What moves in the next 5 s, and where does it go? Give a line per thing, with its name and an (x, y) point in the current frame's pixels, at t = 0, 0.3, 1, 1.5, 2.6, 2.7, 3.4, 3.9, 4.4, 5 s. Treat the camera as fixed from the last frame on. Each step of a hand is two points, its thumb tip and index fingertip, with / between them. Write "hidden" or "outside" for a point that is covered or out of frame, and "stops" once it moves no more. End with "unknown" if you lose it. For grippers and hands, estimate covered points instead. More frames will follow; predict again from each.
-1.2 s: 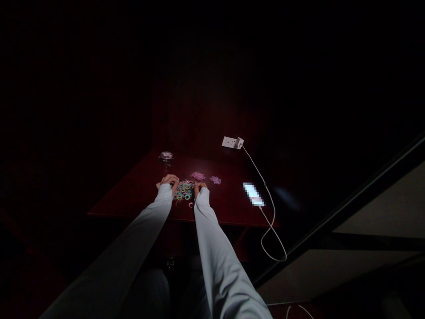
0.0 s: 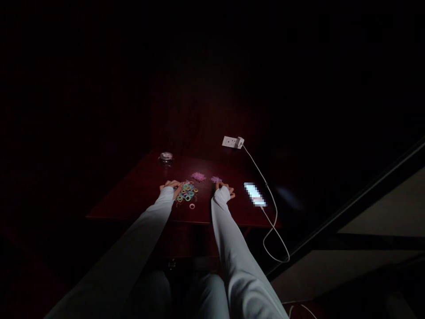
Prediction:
left hand: (180, 185)/(180, 191) (180, 187)/(180, 191) (180, 187)/(180, 190) (179, 185)/(180, 190) (171, 181)/(174, 182) (176, 184)/(177, 182) (181, 188)/(183, 187) (180, 186)/(183, 186) (185, 194)/(188, 193) (184, 194)/(187, 192)

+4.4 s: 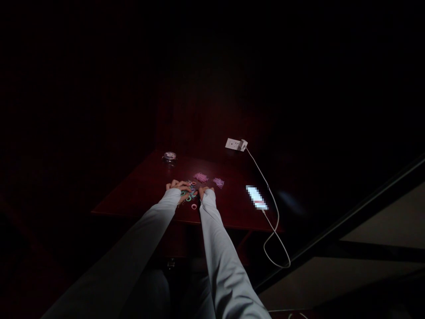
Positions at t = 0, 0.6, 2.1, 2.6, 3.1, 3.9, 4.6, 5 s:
right hand: (200, 187)/(193, 194) (192, 193)/(191, 193) (192, 192)/(193, 193) stops

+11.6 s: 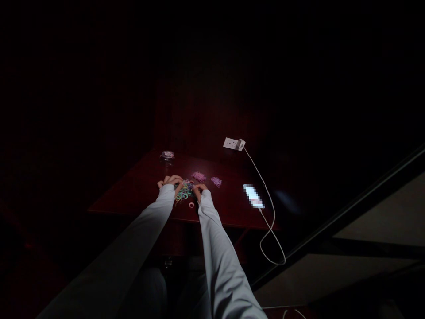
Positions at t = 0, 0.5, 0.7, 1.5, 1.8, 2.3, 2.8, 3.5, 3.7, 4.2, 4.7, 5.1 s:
left hand: (181, 181)/(182, 186) (178, 181)/(180, 184) (175, 179)/(178, 183) (183, 185)/(185, 189) (183, 184)/(185, 188) (184, 185)/(185, 188) (183, 184)/(184, 188) (182, 183)/(184, 187) (181, 182)/(183, 186) (179, 180)/(182, 184) (172, 179)/(176, 180) (179, 189)/(182, 185)
right hand: (191, 184)/(193, 191) (192, 185)/(193, 191) (192, 185)/(194, 191) (191, 187)/(192, 192) (190, 186)/(192, 192) (191, 185)/(192, 192) (222, 179)/(219, 182) (225, 178)/(222, 180) (227, 178)/(221, 183) (222, 181)/(219, 186) (211, 183)/(207, 188) (194, 182)/(191, 184)

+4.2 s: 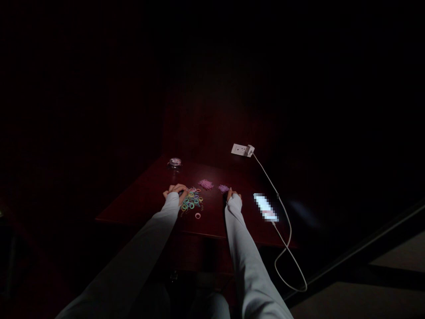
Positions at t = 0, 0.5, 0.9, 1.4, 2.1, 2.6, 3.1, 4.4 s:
left hand: (185, 188)/(188, 193) (178, 187)/(182, 188) (185, 197)/(189, 193) (189, 202)/(192, 193) (183, 195)/(187, 190) (179, 192)/(181, 192) stops
right hand: (230, 189)/(226, 194) (218, 192)/(214, 196) (201, 191)/(197, 193) (197, 187)/(190, 190) (196, 192)/(191, 192) (188, 200)/(181, 196) (190, 198)/(184, 197) (193, 194)/(188, 193)

